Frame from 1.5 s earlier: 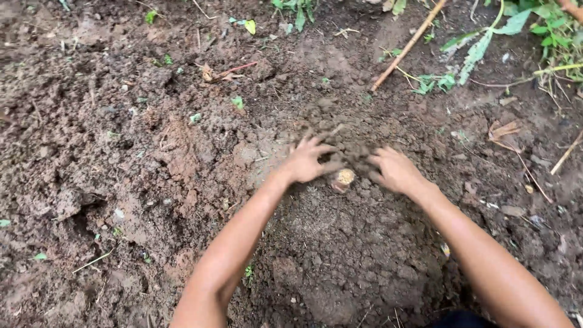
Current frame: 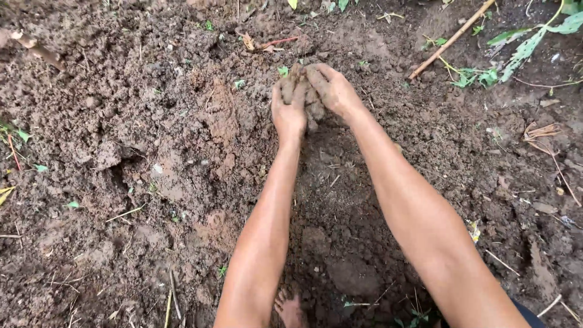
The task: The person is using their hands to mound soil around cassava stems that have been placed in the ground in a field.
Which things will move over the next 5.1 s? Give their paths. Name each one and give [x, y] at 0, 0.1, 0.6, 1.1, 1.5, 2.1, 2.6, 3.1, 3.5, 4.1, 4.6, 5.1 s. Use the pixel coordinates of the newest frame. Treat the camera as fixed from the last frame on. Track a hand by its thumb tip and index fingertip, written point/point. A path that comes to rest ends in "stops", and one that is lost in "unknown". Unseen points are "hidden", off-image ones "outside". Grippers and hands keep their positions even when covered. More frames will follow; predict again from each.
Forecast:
clumpy brown soil: [303, 91] [304, 98] [305, 93] [313, 173] [321, 175] [348, 198] [350, 208] [358, 160] [372, 197] [386, 195] [351, 119] [397, 192]
left hand: [304, 83]/[281, 82] [300, 88]/[281, 80] [303, 111]/[283, 88] [323, 180]/[286, 178] [314, 178]/[297, 189] [338, 202]/[315, 194] [345, 202]/[328, 191] [345, 121]/[328, 109] [376, 177]/[341, 158] [376, 180]/[353, 172] [360, 118]/[327, 109] [369, 185]/[363, 166]
right hand: [308, 76]/[310, 72] [309, 80]/[313, 71] [324, 104]/[319, 70] [296, 139]/[306, 124] [300, 157]/[310, 144] [337, 216]/[337, 204] [347, 219]/[366, 218] [355, 188]/[362, 178] [382, 217]/[410, 212] [409, 195]/[427, 181] [454, 127]/[474, 119] [436, 185]/[441, 177]

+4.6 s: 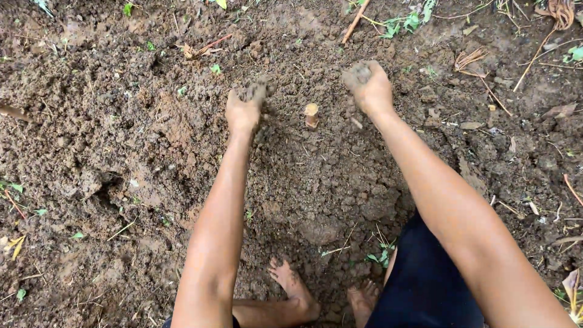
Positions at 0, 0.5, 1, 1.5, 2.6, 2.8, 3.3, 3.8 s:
clumpy brown soil: [258, 93] [320, 144] [342, 178] [348, 210] [302, 162] [297, 151] [306, 198] [304, 179]
left hand: [262, 90]/[239, 90] [294, 144]/[288, 130] [344, 247]/[348, 216] [328, 241]/[342, 220] [308, 156]/[301, 156] [281, 146]/[274, 133] [289, 191]/[277, 190] [296, 171]/[283, 162]
right hand: [340, 76]/[360, 64] [347, 129]/[354, 122] [360, 149]/[348, 142] [347, 193]/[375, 173] [311, 162]/[299, 150] [319, 154]/[309, 135] [318, 195]/[351, 184] [322, 181]/[323, 184]

